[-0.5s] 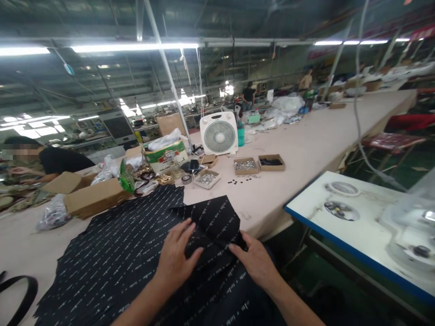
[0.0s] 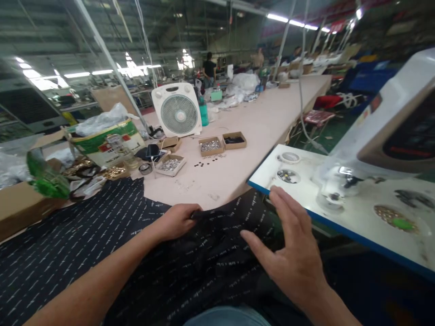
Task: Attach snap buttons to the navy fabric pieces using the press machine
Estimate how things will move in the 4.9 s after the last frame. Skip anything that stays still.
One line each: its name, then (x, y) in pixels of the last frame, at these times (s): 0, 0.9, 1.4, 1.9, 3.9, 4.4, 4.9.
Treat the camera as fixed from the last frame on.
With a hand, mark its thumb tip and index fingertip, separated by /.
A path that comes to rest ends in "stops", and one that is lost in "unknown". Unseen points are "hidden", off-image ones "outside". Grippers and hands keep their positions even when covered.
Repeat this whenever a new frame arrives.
navy printed fabric piece: (211, 258) (204, 261) (208, 269) (210, 261) hidden hidden (233, 263)
small metal snap part: hidden hidden hidden hidden hidden (212, 162) (226, 205)
left hand: (196, 220)/(201, 223) (209, 239)/(214, 240) (221, 253)/(228, 246) (219, 239)/(224, 241) unknown
right hand: (249, 229)/(262, 198) (227, 241)/(225, 234) (231, 233)/(230, 236) (227, 228)/(226, 232) (210, 163)/(210, 165) (213, 162)/(212, 164) (227, 207)/(228, 205)

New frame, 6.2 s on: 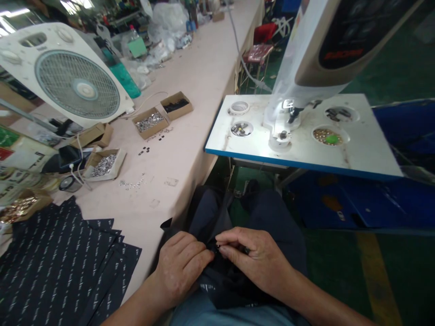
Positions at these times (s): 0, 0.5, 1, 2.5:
right hand: (222, 248)/(214, 244) (223, 250)/(211, 243) (225, 252)/(211, 242) (225, 310)/(209, 241)

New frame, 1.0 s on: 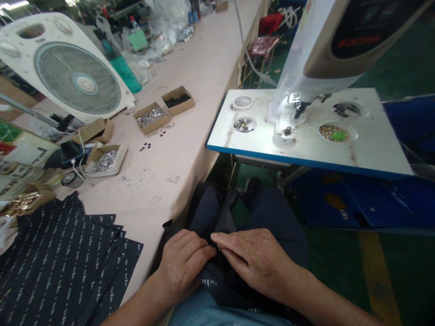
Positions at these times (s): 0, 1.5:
right hand: (227, 249)/(213, 239) (226, 306)/(211, 238)

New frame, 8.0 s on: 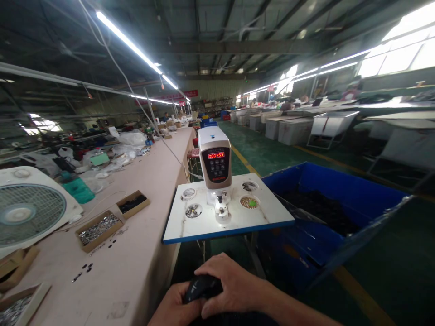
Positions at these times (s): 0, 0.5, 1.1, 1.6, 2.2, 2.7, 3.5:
navy printed fabric piece: (203, 292) (227, 285) (225, 261) (224, 250) (227, 245) (227, 247) (226, 240)
right hand: (205, 321)/(196, 278) (230, 271)/(231, 270) (228, 231)/(231, 238) (225, 210)/(226, 218) (223, 205)/(227, 210) (222, 205)/(225, 209) (224, 204)/(224, 205)

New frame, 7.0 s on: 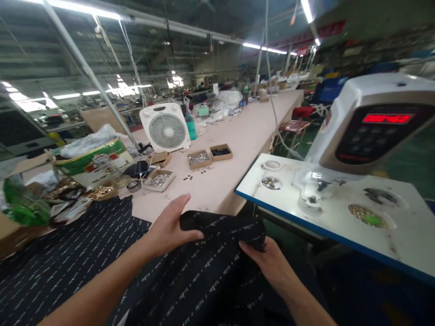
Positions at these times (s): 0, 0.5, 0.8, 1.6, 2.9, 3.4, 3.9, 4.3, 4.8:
navy printed fabric piece: (197, 272) (211, 277) (204, 274) (226, 275) (233, 233) (232, 243) (230, 253) (229, 261) (242, 302)
small metal snap part: hidden hidden hidden hidden hidden (191, 177) (194, 183) (228, 236) (243, 263)
left hand: (199, 236)/(192, 201) (224, 226)/(229, 226) (230, 245)/(228, 231) (227, 234)/(229, 238) (220, 246)/(219, 246) unknown
right hand: (241, 242)/(236, 241) (236, 251)/(234, 214) (239, 234)/(239, 241) (235, 241)/(234, 242) (202, 195)/(203, 192) (192, 178)/(192, 179) (195, 180)/(195, 183) (229, 238)/(230, 235) (246, 271)/(244, 262)

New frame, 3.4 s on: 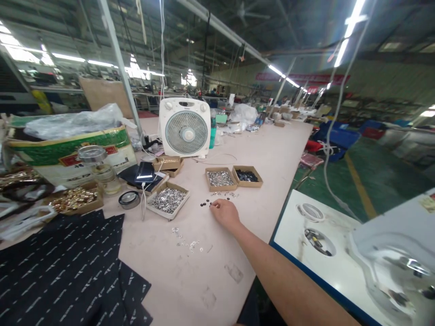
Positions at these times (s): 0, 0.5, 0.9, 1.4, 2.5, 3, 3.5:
small metal snap part: (211, 205) (219, 221) outside outside hidden hidden hidden
right hand: (213, 207)/(212, 208) (223, 217)/(221, 221) outside outside outside outside outside

